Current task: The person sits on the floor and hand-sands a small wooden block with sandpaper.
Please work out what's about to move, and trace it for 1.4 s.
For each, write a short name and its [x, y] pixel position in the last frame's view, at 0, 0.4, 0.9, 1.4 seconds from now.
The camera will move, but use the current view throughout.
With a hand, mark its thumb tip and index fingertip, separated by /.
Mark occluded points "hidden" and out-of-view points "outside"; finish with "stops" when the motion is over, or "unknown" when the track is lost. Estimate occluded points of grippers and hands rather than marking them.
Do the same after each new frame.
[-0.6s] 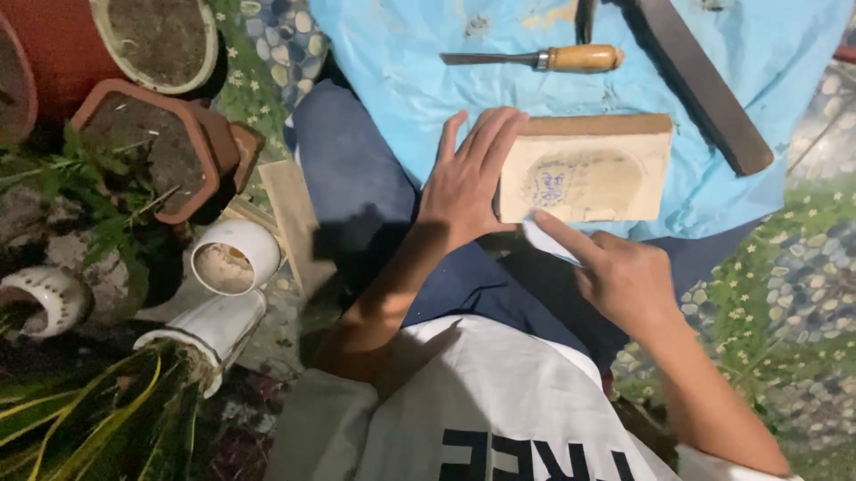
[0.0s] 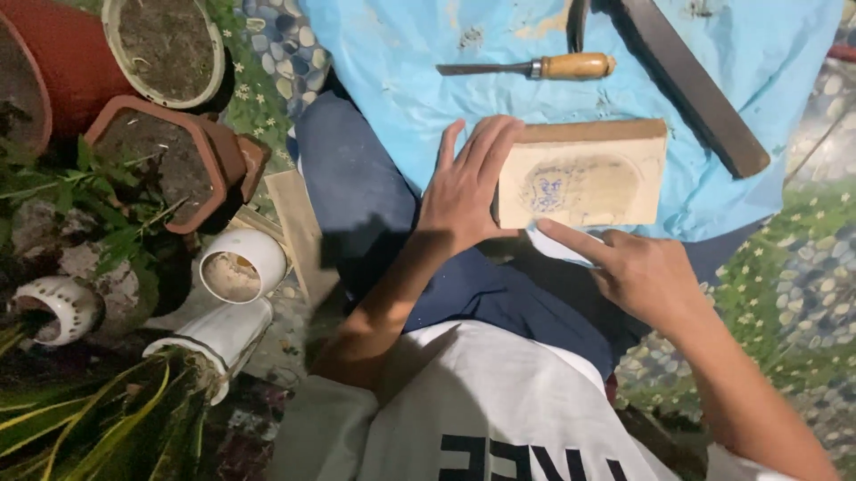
folded white sandpaper: [555, 246] [555, 246] [521, 242] [523, 242]
left hand: [510, 222]/[521, 122] [519, 221]/[516, 122] [515, 201]/[518, 122] [506, 198]/[514, 120]
right hand: [602, 259]/[543, 225] [601, 266]/[549, 219] [549, 252]/[510, 213] [555, 254]/[514, 215]

